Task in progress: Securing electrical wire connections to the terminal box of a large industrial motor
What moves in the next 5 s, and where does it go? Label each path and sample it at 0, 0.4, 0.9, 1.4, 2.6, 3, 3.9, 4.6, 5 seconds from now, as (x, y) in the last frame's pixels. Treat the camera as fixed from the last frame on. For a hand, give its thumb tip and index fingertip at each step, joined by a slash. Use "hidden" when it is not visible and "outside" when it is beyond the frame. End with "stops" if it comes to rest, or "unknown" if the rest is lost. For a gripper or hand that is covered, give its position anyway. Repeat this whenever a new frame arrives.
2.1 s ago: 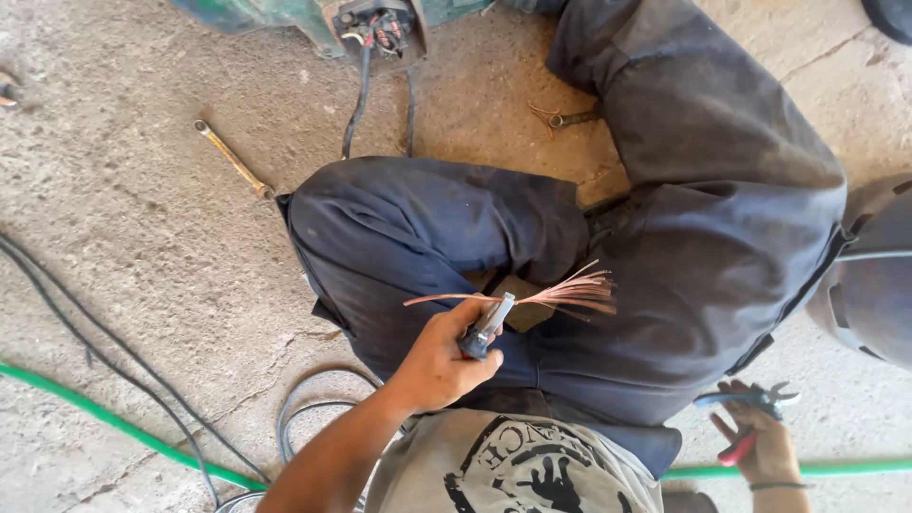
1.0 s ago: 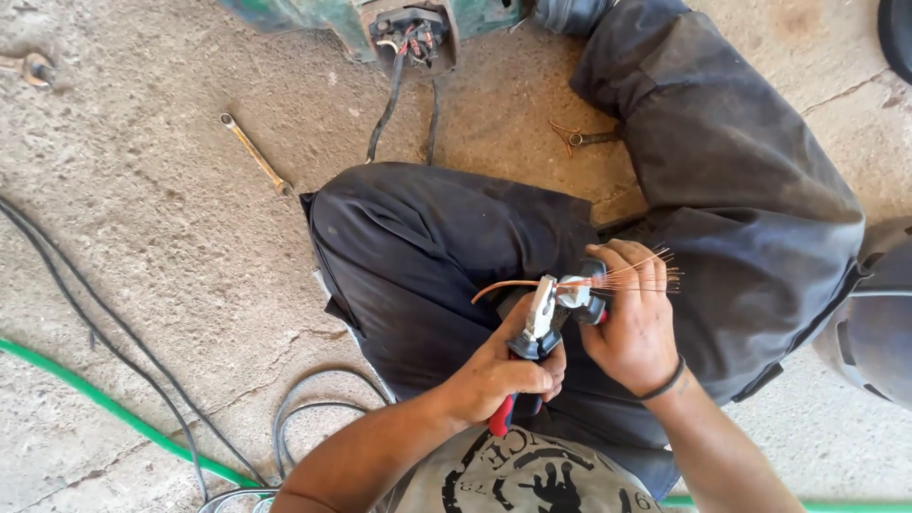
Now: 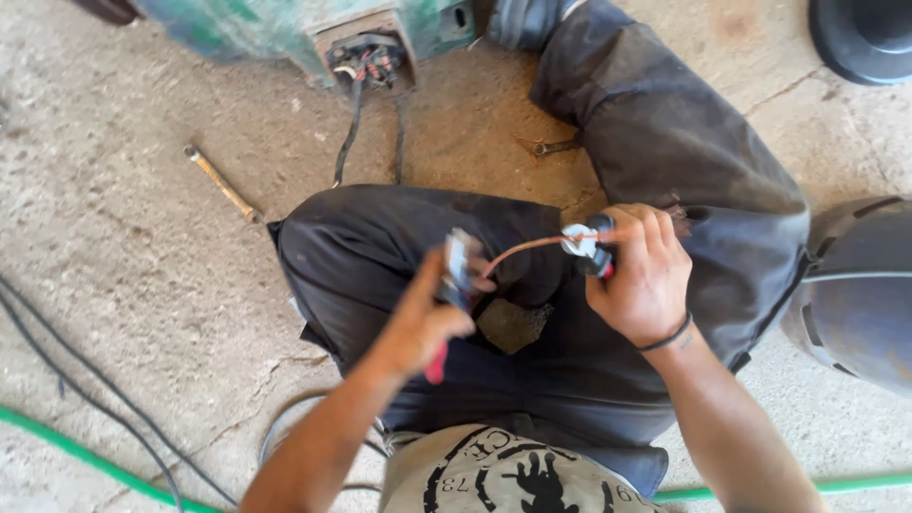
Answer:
red and black combination pliers: (450, 296) (433, 155) stops
red and black side cutters: (593, 245) (571, 237) (566, 235) (535, 176) (515, 144) stops
stranded copper wire: (577, 238) (544, 236) (536, 236) (499, 147) (508, 226) (513, 230) (518, 235) (519, 257) (518, 255)
left hand: (473, 323)/(477, 243) (574, 251)/(581, 183) (552, 231)/(554, 227) (512, 168)/(514, 166) (494, 240)/(498, 241) (502, 239)/(501, 230) (501, 237)/(506, 236) (511, 257)/(509, 264) (507, 245)/(505, 241)
right hand: (595, 250)/(601, 217) (591, 239)/(587, 211) (578, 224)/(583, 215) (540, 195)/(544, 134) (534, 226)/(514, 225) (516, 228)/(525, 231) (527, 237)/(534, 230) (520, 251)/(526, 246) (526, 250)/(528, 276)

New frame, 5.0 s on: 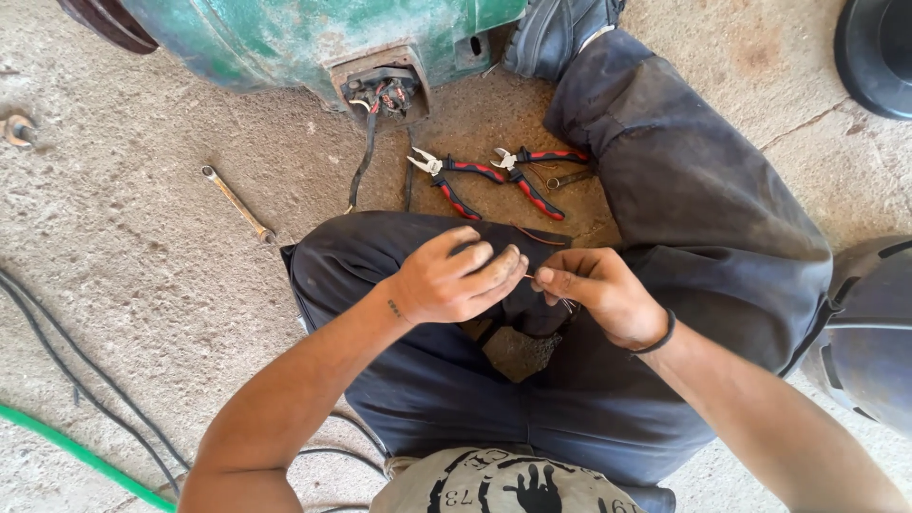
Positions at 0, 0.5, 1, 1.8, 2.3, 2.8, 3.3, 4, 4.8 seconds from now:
stranded copper wire: (532, 276) (534, 275) (529, 270) (542, 286) (539, 293) (534, 291) (536, 317) (542, 301) (537, 312)
left hand: (521, 266)/(519, 262) (523, 270)/(521, 264) (510, 272)/(503, 265) (541, 270)/(536, 268) (531, 294)/(530, 299) (535, 305)/(530, 279) (527, 296)/(530, 286) (525, 324)/(525, 297) (532, 299)/(531, 291)
right hand: (540, 272)/(541, 298) (537, 278)/(540, 303) (549, 274)/(562, 282) (553, 279)/(563, 313) (544, 288)/(556, 290) (545, 291)/(566, 295) (549, 310)/(560, 345) (561, 303)/(572, 295) (551, 305)/(560, 341)

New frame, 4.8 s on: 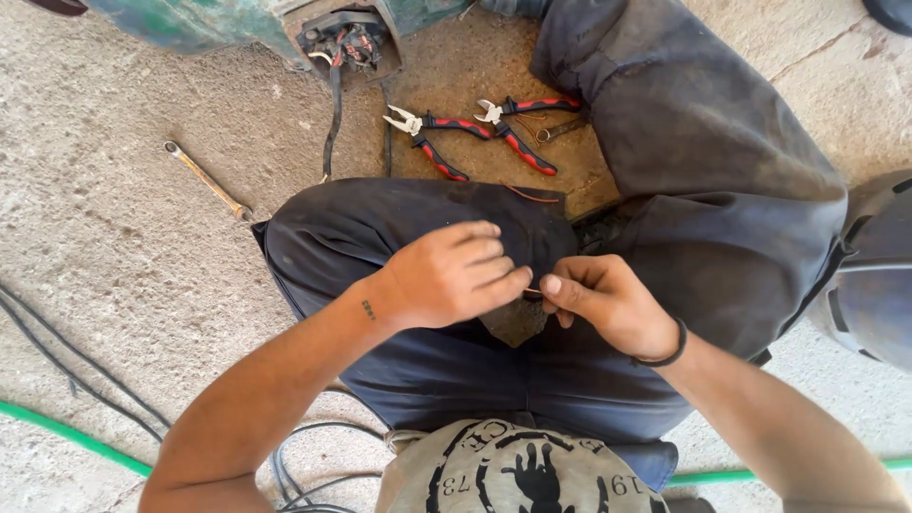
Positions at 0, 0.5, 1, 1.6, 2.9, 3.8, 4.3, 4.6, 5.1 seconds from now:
stranded copper wire: (533, 291) (540, 292) (544, 281) (549, 274) (542, 271) (518, 243) (513, 263) (470, 241) (438, 120)
left hand: (529, 279)/(527, 270) (527, 277)/(534, 273) (534, 289)/(530, 278) (547, 305)/(543, 270) (517, 275)/(521, 262) (497, 245)/(505, 237) (490, 253)/(504, 245) (458, 242)/(461, 238) (348, 135)/(353, 127)
right hand: (547, 282)/(558, 317) (544, 293)/(565, 301) (543, 277)/(557, 275) (551, 273)/(573, 281) (559, 292)/(566, 245) (535, 251)/(536, 231) (541, 260)/(528, 285) (482, 243)/(477, 233) (462, 138)/(462, 139)

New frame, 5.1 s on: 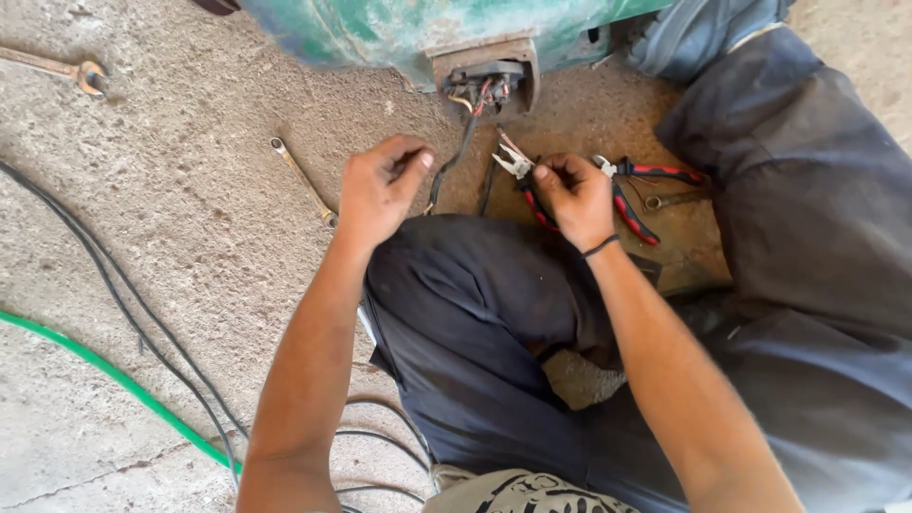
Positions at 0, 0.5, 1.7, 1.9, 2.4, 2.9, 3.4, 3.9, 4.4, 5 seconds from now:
stranded copper wire: (517, 150) (480, 135) (479, 129) (478, 128) (472, 126) (466, 124) (485, 132) (462, 177) (465, 172) (473, 175)
short black motor cable: (455, 157) (447, 148) (456, 144) (471, 145) (450, 141) (424, 150) (376, 153) (375, 33) (307, 22) (415, 198)
left hand: (428, 159)/(434, 150) (449, 138)/(454, 129) (460, 128)/(465, 118) (464, 130)/(467, 120) (447, 125)/(446, 125) (441, 130)/(435, 122) (398, 166)/(395, 152) outside outside (432, 192)/(418, 142)
right hand: (539, 173)/(538, 174) (494, 138)/(499, 137) (487, 136)/(489, 139) (484, 139)/(480, 136) (471, 128)/(477, 106) (470, 124)/(470, 119) (508, 132)/(509, 132) (490, 160)/(489, 153) (486, 163)/(482, 160) (485, 172)/(485, 173)

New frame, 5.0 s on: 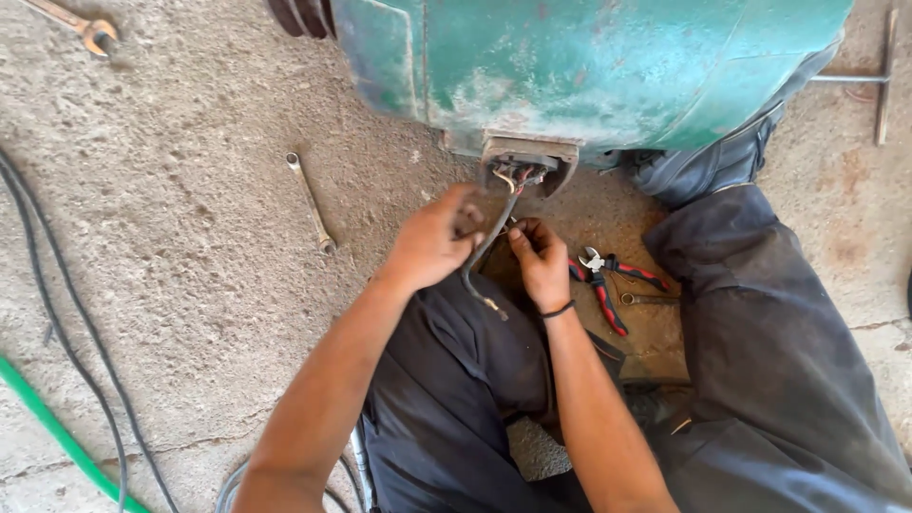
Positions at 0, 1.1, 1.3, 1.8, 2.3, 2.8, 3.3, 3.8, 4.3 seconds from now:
stranded copper wire: (502, 232) (491, 241) (491, 241) (515, 240) (528, 196) hidden hidden hidden hidden
short black motor cable: (480, 249) (430, 113) (443, 106) (458, 129) (467, 201) (470, 210) (463, 213) (475, 210) (475, 209)
left hand: (477, 242)/(476, 194) (484, 120)/(477, 138) (501, 111)/(482, 143) (502, 136)/(505, 170) (524, 202)/(524, 195) (524, 185)/(521, 191) (511, 188)/(508, 187) (516, 183)/(508, 196) (513, 187)/(516, 210)
right hand: (514, 233)/(513, 233) (507, 238)/(505, 238) (505, 238)/(506, 237) (548, 230)/(541, 231) (539, 200)/(532, 205) (540, 192)/(546, 184) (544, 192)/(549, 195) stops

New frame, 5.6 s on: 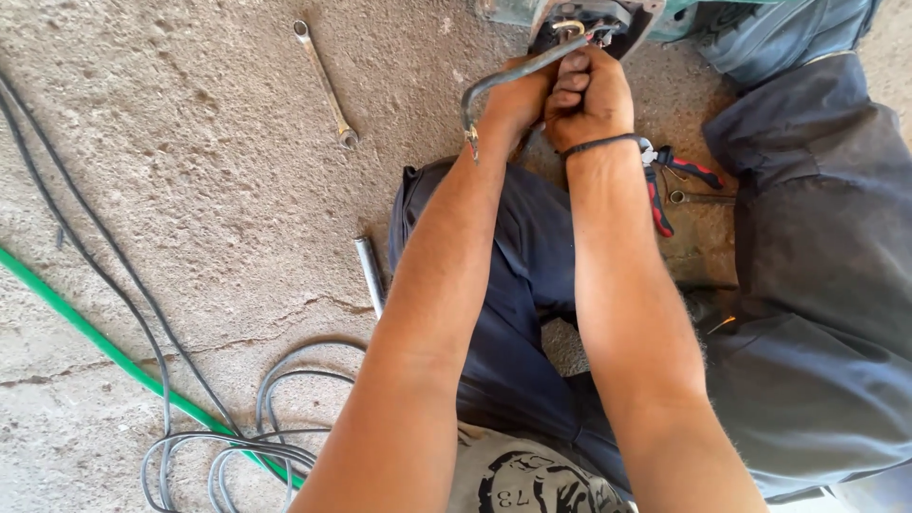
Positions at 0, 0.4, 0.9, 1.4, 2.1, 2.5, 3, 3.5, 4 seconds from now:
short black motor cable: (503, 77) (502, 73) (495, 73) (494, 76) (488, 69) stops
left hand: (558, 59)/(564, 80) (561, 69)/(554, 70) (569, 67)/(572, 83) (545, 74)/(540, 56) (562, 32)/(552, 45) (561, 25)/(549, 46) (559, 25)/(556, 41) (541, 54)/(561, 43) (548, 24)/(554, 27)
right hand: (583, 43)/(585, 53) (593, 48)/(589, 53) (589, 63)/(572, 56) (561, 60)/(554, 78) (589, 52)/(577, 66) (581, 55)/(571, 75) (568, 40)/(566, 35) (565, 52)/(570, 47) (567, 61)/(573, 45)

